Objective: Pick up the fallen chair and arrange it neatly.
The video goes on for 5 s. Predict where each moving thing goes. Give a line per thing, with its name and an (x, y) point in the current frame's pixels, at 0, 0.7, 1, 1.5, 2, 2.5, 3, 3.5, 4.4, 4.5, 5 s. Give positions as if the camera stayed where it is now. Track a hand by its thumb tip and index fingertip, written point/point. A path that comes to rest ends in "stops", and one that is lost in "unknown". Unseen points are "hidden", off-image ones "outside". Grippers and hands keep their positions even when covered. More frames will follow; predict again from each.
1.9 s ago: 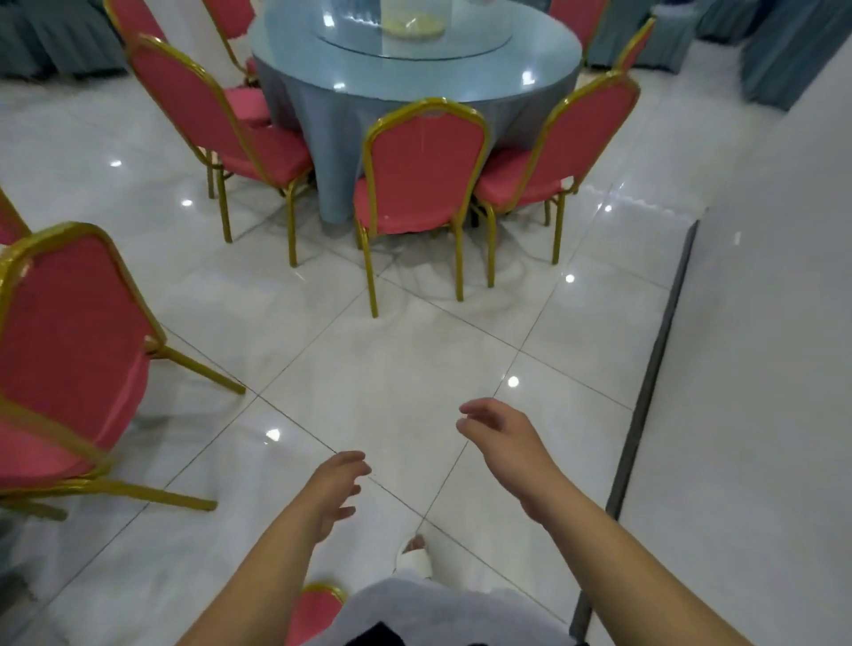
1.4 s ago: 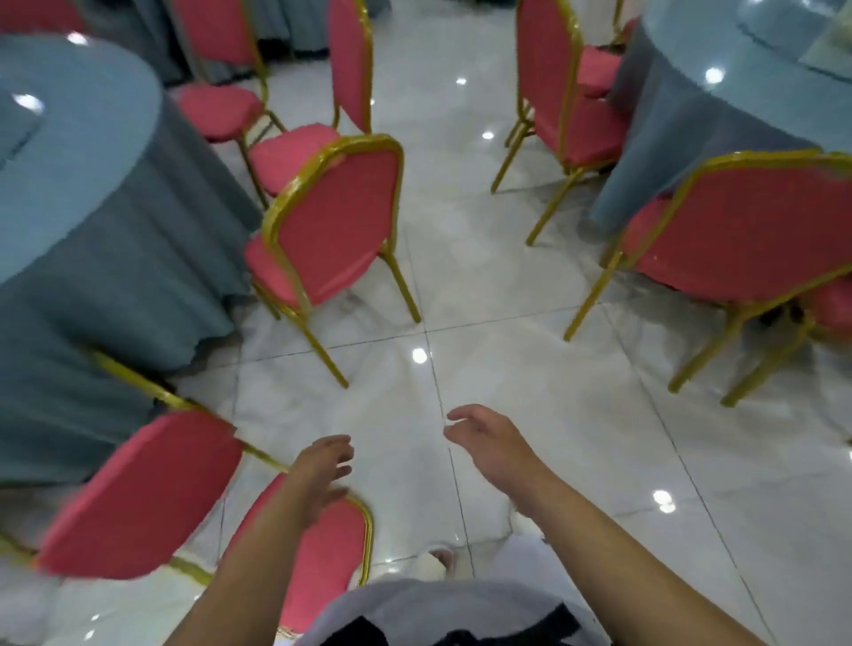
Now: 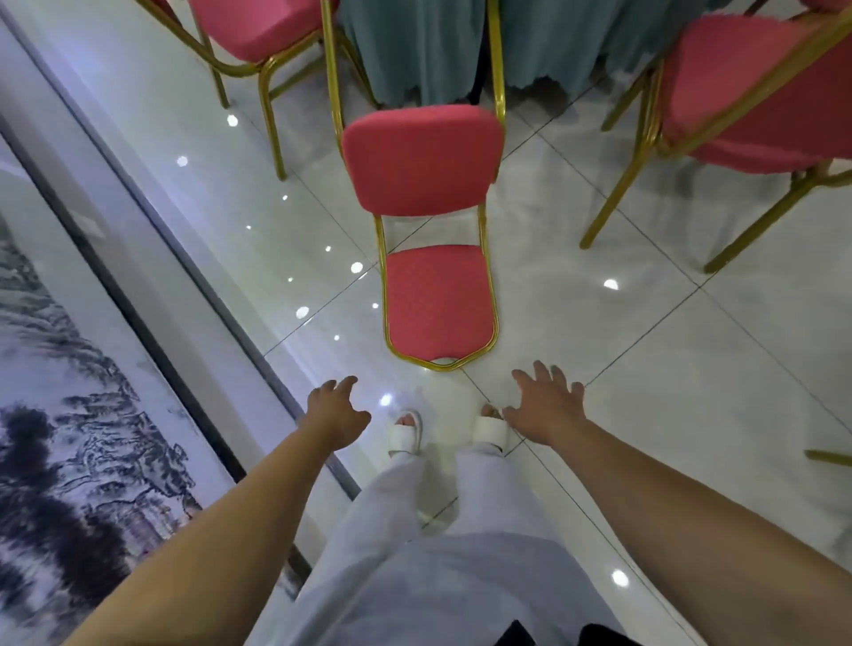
red banquet chair with gold frame: (430, 213) (430, 213) (430, 213) (430, 213) (433, 190) (465, 94) (465, 94) (465, 94) hidden hidden hidden
left hand: (363, 410)/(350, 374) (393, 343)/(375, 327) (403, 320)/(387, 316) (393, 326)/(385, 319) (349, 284)/(346, 280) (421, 141)/(385, 85) (277, 90)/(277, 54) outside outside outside outside
right hand: (504, 401)/(516, 366) (472, 333)/(501, 318) (466, 315)/(495, 298) (477, 319)/(486, 318) (513, 269)/(520, 282) (537, 185)/(556, 164) (398, 106)/(413, 72) outside outside outside outside

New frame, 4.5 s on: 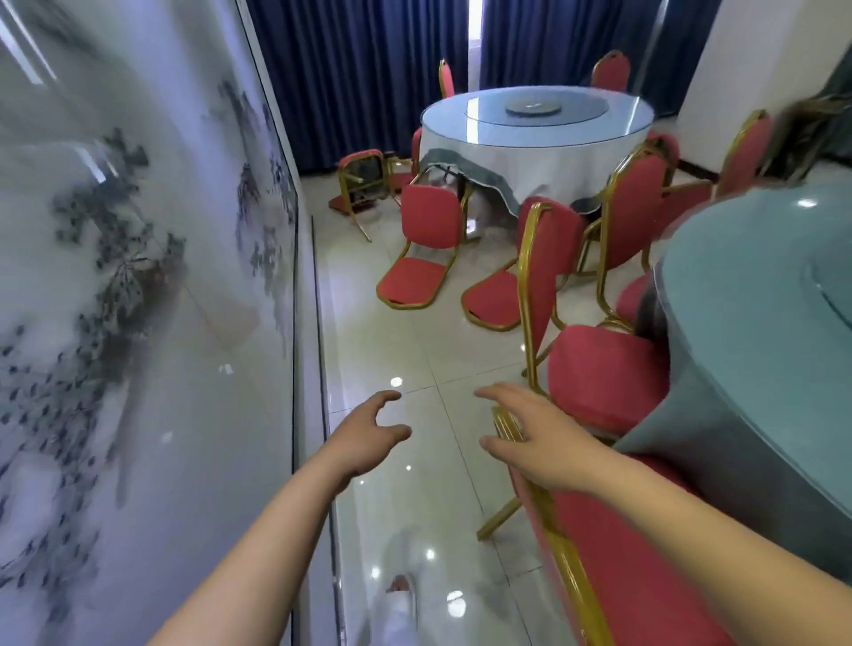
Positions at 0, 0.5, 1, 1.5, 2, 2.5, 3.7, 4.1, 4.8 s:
left hand: (405, 425)/(401, 390) (383, 251)/(385, 236) (377, 218)/(378, 210) (353, 190)/(353, 186) (364, 163)/(367, 159) (352, 146)/(353, 145) (397, 125)/(405, 125) (419, 138)/(427, 142) (447, 179)/(452, 184)
right hand: (480, 437)/(472, 382) (471, 273)/(482, 247) (436, 215)/(441, 206) (403, 184)/(409, 179) (398, 171)/(408, 171) (392, 152)/(401, 154) (400, 152)/(408, 158) (406, 147)/(414, 156) (404, 185)/(398, 195)

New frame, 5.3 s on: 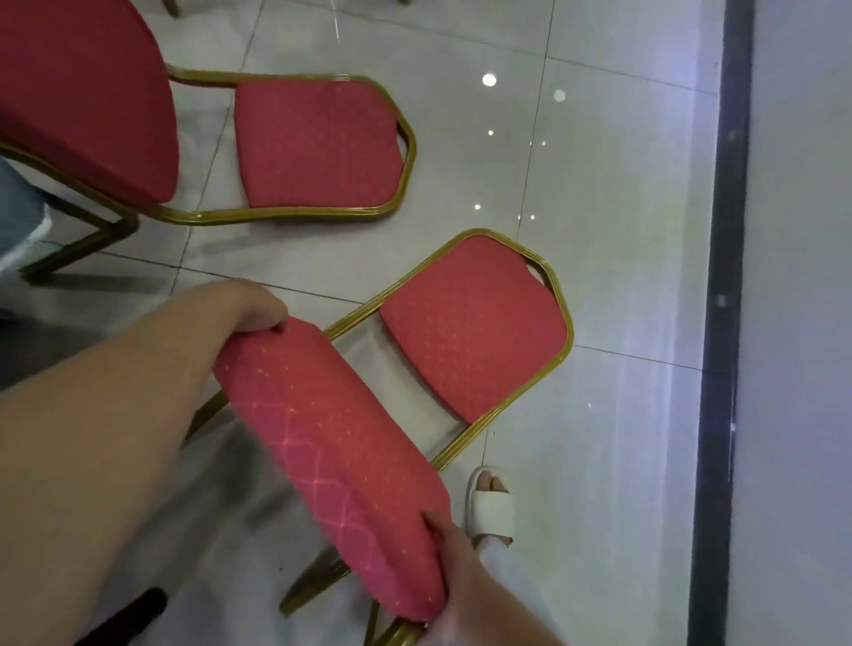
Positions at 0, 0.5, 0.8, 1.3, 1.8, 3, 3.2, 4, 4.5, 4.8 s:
red banquet chair with gold frame: (366, 420) (382, 422) (500, 378) (484, 358) (328, 426) (168, 412) stops
left hand: (279, 323)/(265, 322) (344, 341)/(315, 328) (486, 241)/(459, 232) (280, 386)/(273, 288) outside unknown
right hand: (413, 507)/(399, 530) (473, 515)/(473, 530) (654, 529)/(611, 531) (389, 605)/(496, 539) unknown

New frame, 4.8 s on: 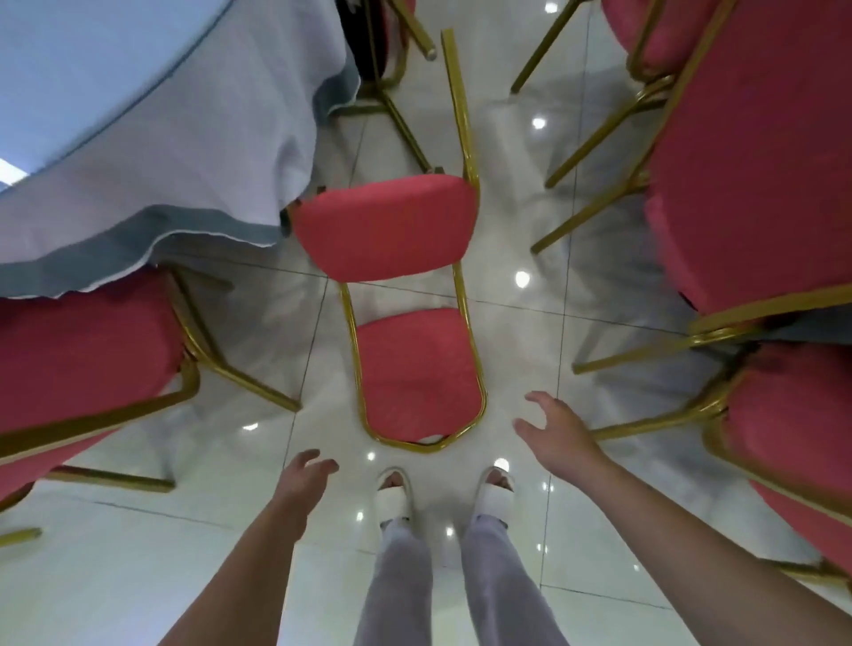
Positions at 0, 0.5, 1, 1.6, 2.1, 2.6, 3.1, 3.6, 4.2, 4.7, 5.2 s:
red banquet chair with gold frame: (399, 273) (399, 273) (399, 273) (425, 298) (450, 313) (349, 226) stops
left hand: (337, 470)/(326, 454) (372, 414)/(360, 412) (364, 404)/(361, 413) (339, 447)/(340, 476) (407, 486)/(436, 508) (281, 616)/(281, 577) outside outside outside outside outside
right hand: (512, 418)/(522, 396) (472, 394)/(492, 393) (466, 395)/(473, 396) (560, 416)/(568, 421) (753, 335)/(736, 309) outside/(329, 619) outside outside outside outside outside

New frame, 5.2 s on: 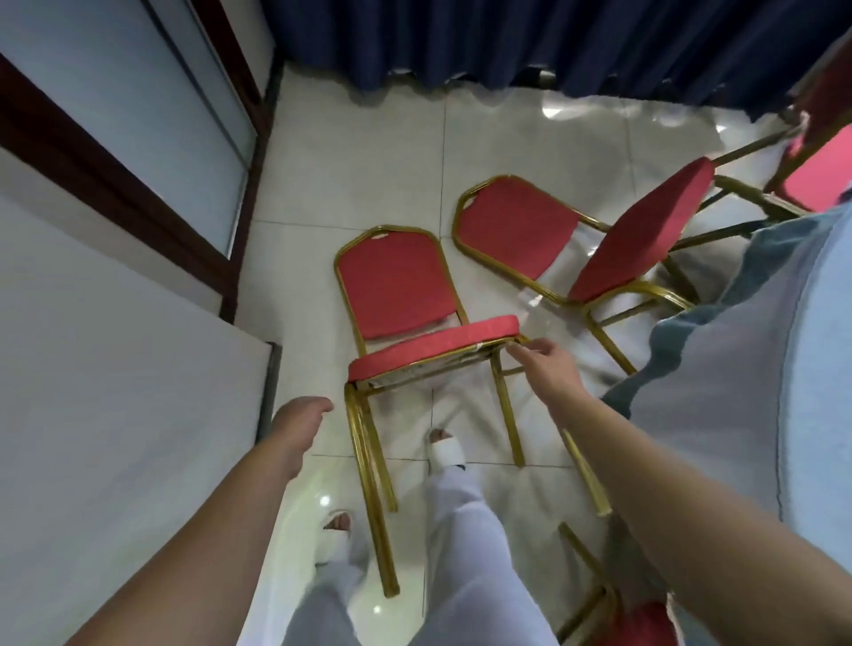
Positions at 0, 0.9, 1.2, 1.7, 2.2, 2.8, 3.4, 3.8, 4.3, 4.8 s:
red banquet chair with gold frame: (426, 346) (433, 395) (431, 394) (430, 300) (450, 290) (473, 345) (495, 386) (527, 461) stops
left hand: (332, 402)/(329, 407) (395, 403)/(385, 431) (393, 402)/(383, 421) (384, 309)/(366, 310) (415, 318)/(393, 310) (442, 429)/(410, 403) (430, 508)/(433, 460) (375, 581)/(383, 535) (340, 558)/(355, 525) (301, 239)/(324, 243)
right hand: (505, 341)/(516, 348) (492, 375)/(511, 392) (488, 372)/(508, 382) (508, 282)/(520, 289) (553, 279)/(571, 274) (499, 448)/(568, 462) (567, 591)/(617, 566) outside outside (393, 304)/(433, 239)

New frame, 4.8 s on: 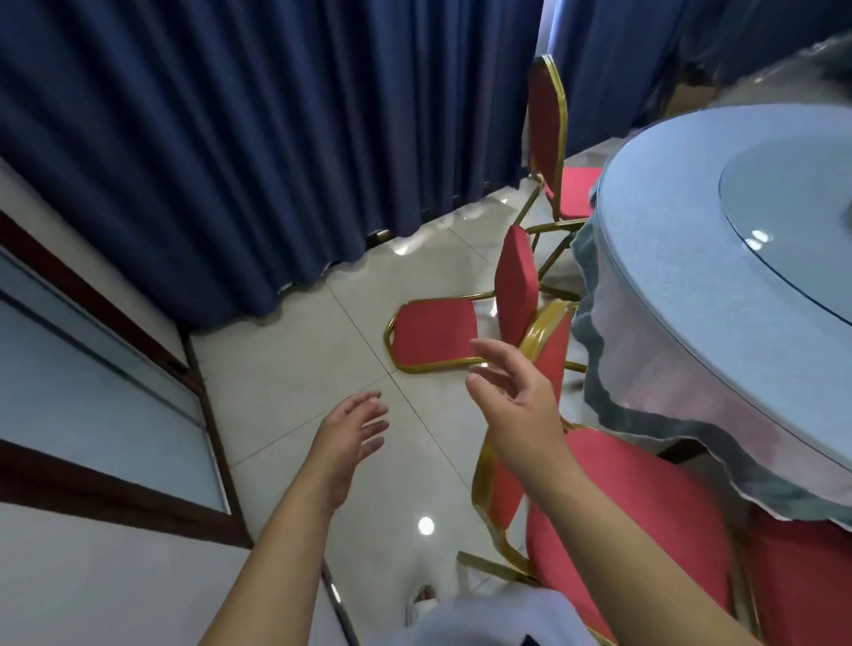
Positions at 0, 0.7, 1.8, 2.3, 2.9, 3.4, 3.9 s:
left hand: (374, 400)/(382, 396) (322, 269)/(328, 268) (355, 79)/(368, 84) (419, 67)/(429, 66) (496, 37)/(502, 33) (488, 89)/(489, 91) (524, 125)/(523, 129)
right hand: (471, 372)/(468, 340) (385, 236)/(390, 223) (380, 106)/(386, 99) (436, 74)/(442, 74) (471, 72)/(478, 72) (440, 109)/(443, 110) (457, 125)/(459, 128)

